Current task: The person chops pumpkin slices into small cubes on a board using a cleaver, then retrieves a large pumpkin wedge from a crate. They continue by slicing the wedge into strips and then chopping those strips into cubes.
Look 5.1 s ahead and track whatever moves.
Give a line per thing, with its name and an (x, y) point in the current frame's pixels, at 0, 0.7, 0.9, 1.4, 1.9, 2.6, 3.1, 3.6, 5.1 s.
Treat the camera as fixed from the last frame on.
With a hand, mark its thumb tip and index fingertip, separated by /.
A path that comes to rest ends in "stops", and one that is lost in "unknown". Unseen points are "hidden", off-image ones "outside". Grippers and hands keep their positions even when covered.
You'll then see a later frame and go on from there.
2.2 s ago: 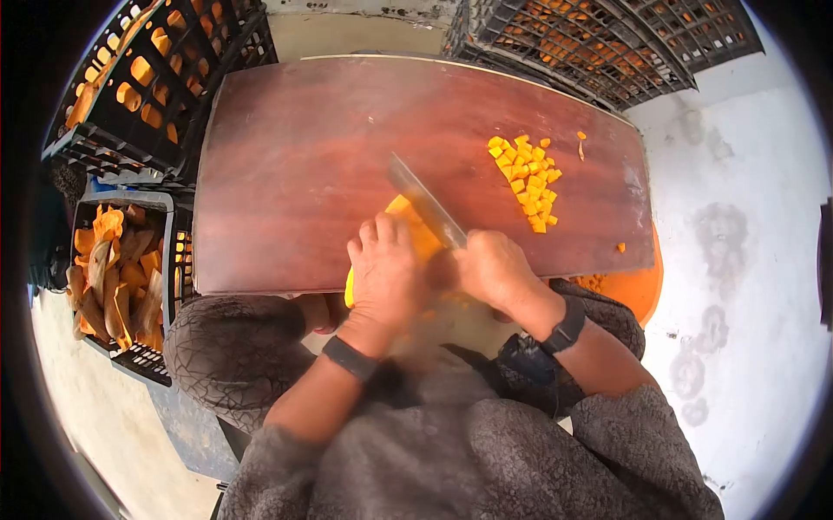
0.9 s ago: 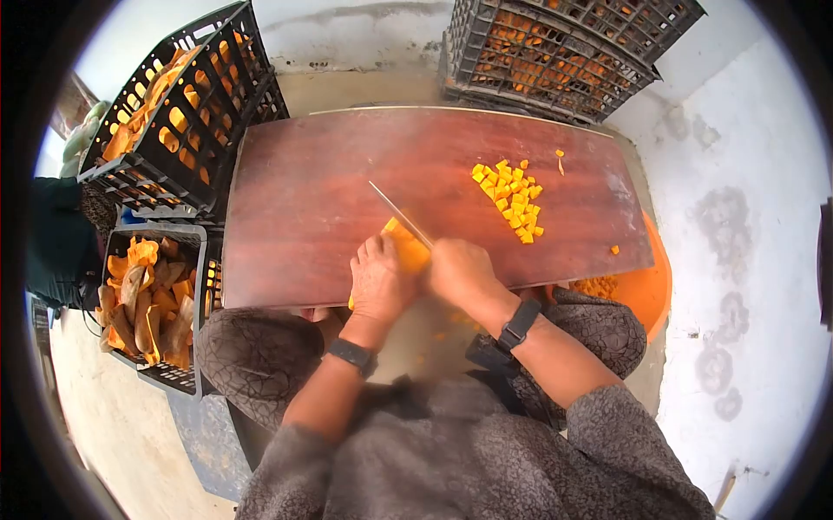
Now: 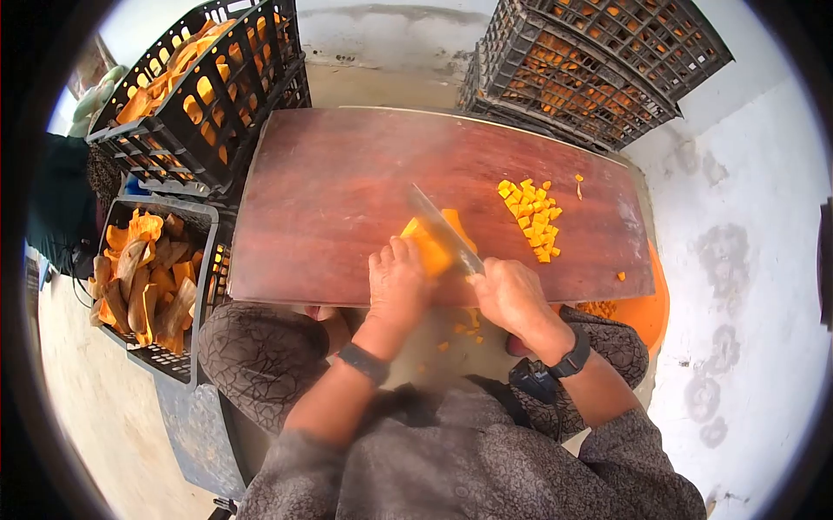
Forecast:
steel cleaver: (446, 230) (449, 237) (450, 236) (445, 231) (435, 227) (440, 233) (432, 231) (428, 226) (417, 209)
right hand: (473, 281)/(487, 283) (479, 286)/(492, 287) (479, 284)/(492, 287) (481, 274)/(496, 278) (471, 270)/(483, 275) (468, 281)/(478, 283) (465, 280)/(472, 283) (465, 271)/(470, 276) (444, 246)/(454, 250)

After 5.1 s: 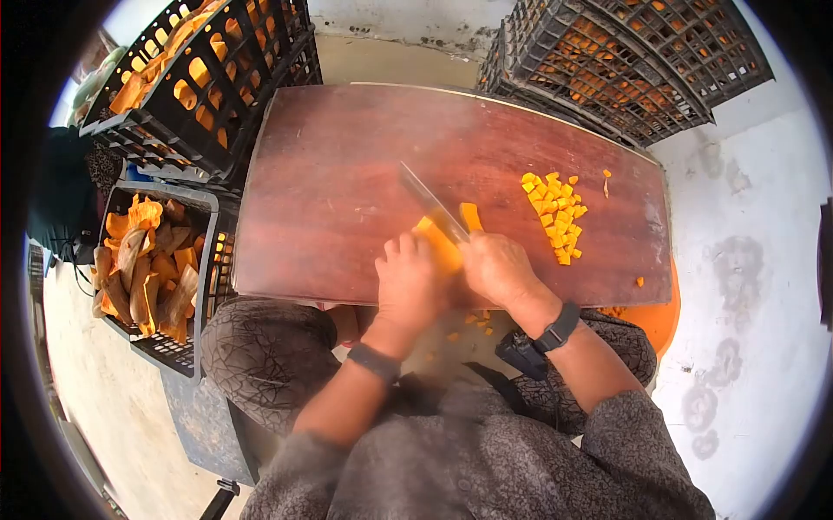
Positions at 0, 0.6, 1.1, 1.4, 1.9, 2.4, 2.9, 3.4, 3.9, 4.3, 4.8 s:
steel cleaver: (435, 205) (465, 228) (467, 241) (464, 243) (463, 250) (461, 247) (452, 238) (448, 233) (446, 235) (451, 233) (441, 212)
left hand: (441, 284)/(418, 232) (431, 299)/(409, 231) (426, 294)/(413, 239) stops
right hand: (463, 248)/(473, 252) (492, 275)/(508, 284) (494, 290)/(510, 296) (492, 292)/(511, 298) (492, 298)/(509, 304) (495, 291)/(511, 295) (483, 289)/(497, 294) (476, 284)/(492, 292) (475, 287)/(488, 290) (475, 283)/(488, 286) (470, 268)/(474, 269)

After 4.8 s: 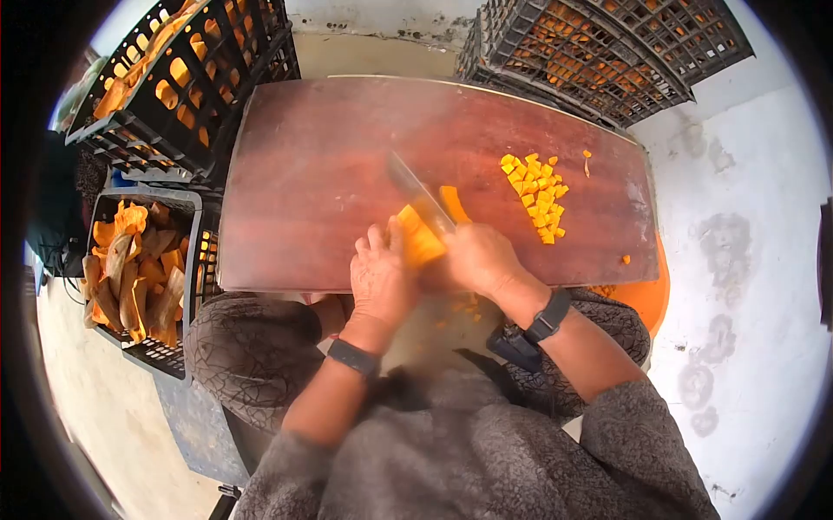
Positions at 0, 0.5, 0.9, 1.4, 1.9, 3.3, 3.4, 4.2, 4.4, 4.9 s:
steel cleaver: (420, 195) (430, 217) (430, 216) (446, 200) (445, 218) (435, 213) (433, 213) (431, 209) (430, 205) (418, 198)
right hand: (452, 249)/(456, 250) (465, 267)/(470, 273) (461, 267)/(467, 271) (462, 244)/(471, 251) (473, 266)/(489, 273) (464, 259)/(477, 265) (463, 261)/(477, 266) (459, 258)/(473, 265) (457, 253)/(468, 259) (445, 250)/(456, 255)

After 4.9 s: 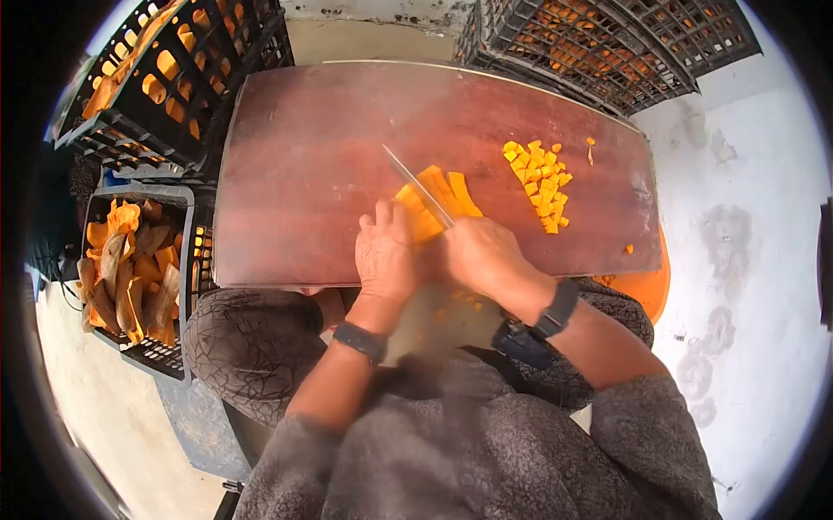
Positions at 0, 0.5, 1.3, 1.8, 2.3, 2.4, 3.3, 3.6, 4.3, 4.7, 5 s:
steel cleaver: (419, 187) (438, 202) (444, 192) (444, 214) (443, 220) (442, 220) (430, 210) (423, 205) (417, 199) (414, 192) (411, 179)
right hand: (447, 241)/(459, 246) (466, 255)/(478, 261) (471, 240)/(476, 247) (476, 263)/(493, 267) (478, 271)/(494, 272) (477, 270)/(492, 273) (468, 256)/(484, 266) (457, 252)/(470, 256) (451, 250)/(457, 255) (442, 245)/(452, 250) (437, 226)/(451, 234)

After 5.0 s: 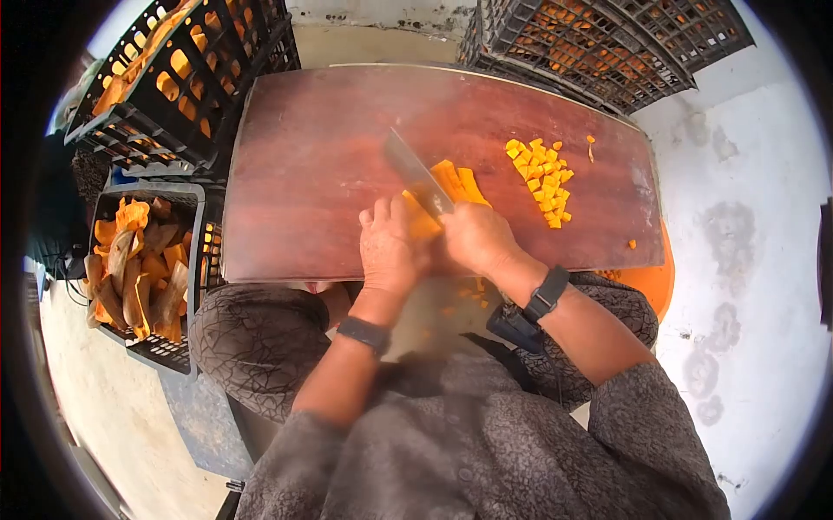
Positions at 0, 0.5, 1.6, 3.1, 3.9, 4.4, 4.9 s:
steel cleaver: (416, 174) (448, 187) (527, 194) (532, 198) (517, 199) (512, 213) (494, 197)
large pumpkin wedge: (415, 220) (351, 186) (329, 191) stops
curved pumpkin strip: (472, 190) (472, 190) (472, 190) (461, 203) (476, 225) (486, 226) (482, 221)
pumpkin strip: (454, 182) hidden (438, 190) (384, 177) stops
pumpkin strip: (442, 185) hidden (440, 202) (394, 192) stops
left hand: (421, 240)/(404, 200) (356, 208)/(344, 175) (429, 213)/(429, 180) (460, 211)/(462, 200) (461, 242)/(475, 225) (468, 240)/(479, 227) (468, 239)/(477, 226)
right hand: (442, 219)/(456, 227) (472, 229)/(483, 235) (535, 240)/(542, 249) (537, 240)/(542, 247) (529, 247)/(536, 251) (530, 263)/(540, 268) (513, 247)/(521, 252)

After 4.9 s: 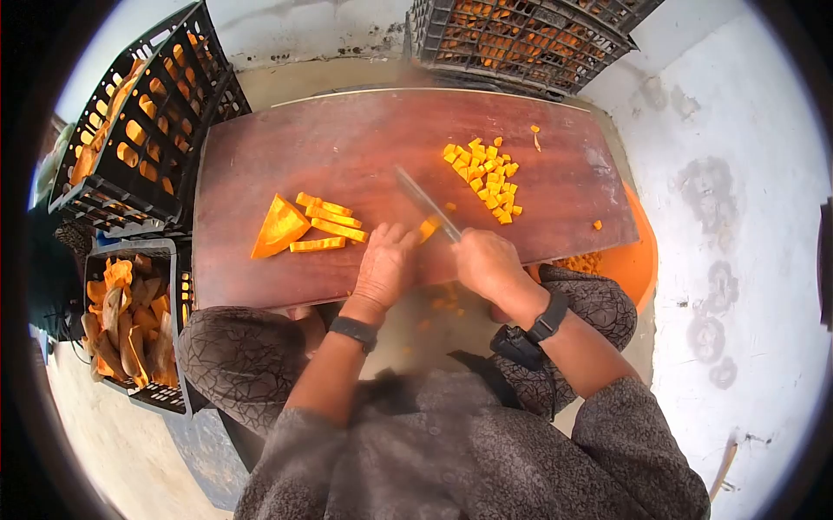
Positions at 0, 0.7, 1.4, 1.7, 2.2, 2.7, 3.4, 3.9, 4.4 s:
steel cleaver: (428, 204) (445, 222) (445, 213) (442, 222) (432, 198) (438, 222) (441, 209) (431, 223) (414, 216)
right hand: (455, 250)/(467, 252) (472, 267)/(485, 272) (466, 259)/(479, 262) (467, 270)/(479, 273) (452, 245)/(463, 250) (465, 269)/(478, 275) (457, 251)/(474, 256) (455, 271)/(467, 272) (441, 262)/(453, 264)

